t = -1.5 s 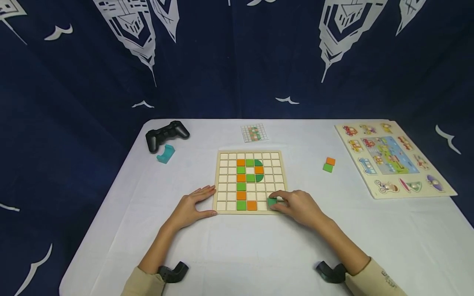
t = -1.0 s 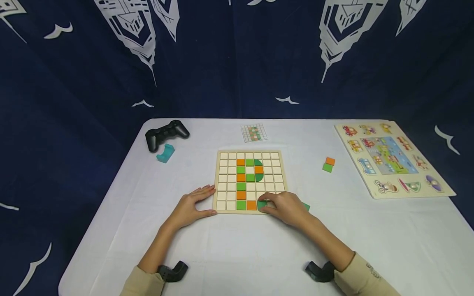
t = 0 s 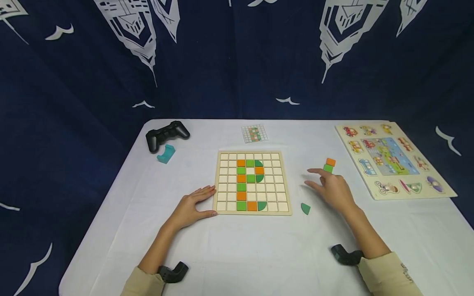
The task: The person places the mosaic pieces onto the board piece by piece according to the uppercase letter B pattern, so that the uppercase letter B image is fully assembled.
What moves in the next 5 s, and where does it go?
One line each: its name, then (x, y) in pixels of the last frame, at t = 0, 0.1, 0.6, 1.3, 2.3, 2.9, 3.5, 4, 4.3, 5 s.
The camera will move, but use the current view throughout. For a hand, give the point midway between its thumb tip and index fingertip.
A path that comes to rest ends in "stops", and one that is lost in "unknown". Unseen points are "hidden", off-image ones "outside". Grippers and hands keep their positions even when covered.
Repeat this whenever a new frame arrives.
light green square tile: (328, 169) (328, 169) (327, 169) (327, 169) (315, 178) (267, 193) (261, 195) stops
right hand: (311, 178) (319, 174) (333, 170) (335, 171) (319, 179) (271, 194) (265, 197) (267, 196) (267, 196) (307, 203)

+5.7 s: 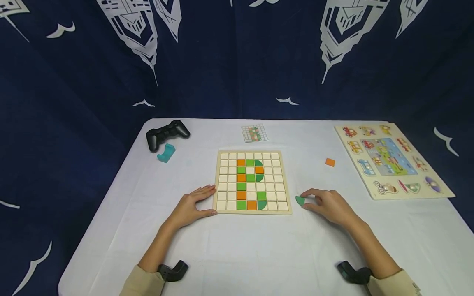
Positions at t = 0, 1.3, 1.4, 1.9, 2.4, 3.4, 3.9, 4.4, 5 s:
dark green quarter-circle tile: (300, 201) (303, 191) (302, 190) (306, 187) (306, 187) (305, 187) (303, 186) (281, 182) (261, 186)
right hand: (307, 203) (309, 192) (309, 191) (305, 189) (311, 188) (310, 188) (307, 187) (286, 183) (264, 186)

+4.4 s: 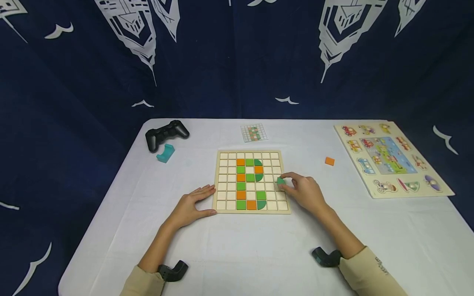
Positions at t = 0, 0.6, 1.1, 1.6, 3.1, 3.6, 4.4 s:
dark green quarter-circle tile: (281, 182) (260, 186) stops
orange square tile: (330, 161) (330, 161) (330, 161) (330, 161) (319, 165) (279, 171) hidden
right hand: (285, 182) (264, 186) (263, 186) (290, 169) (326, 165) (285, 172) unknown

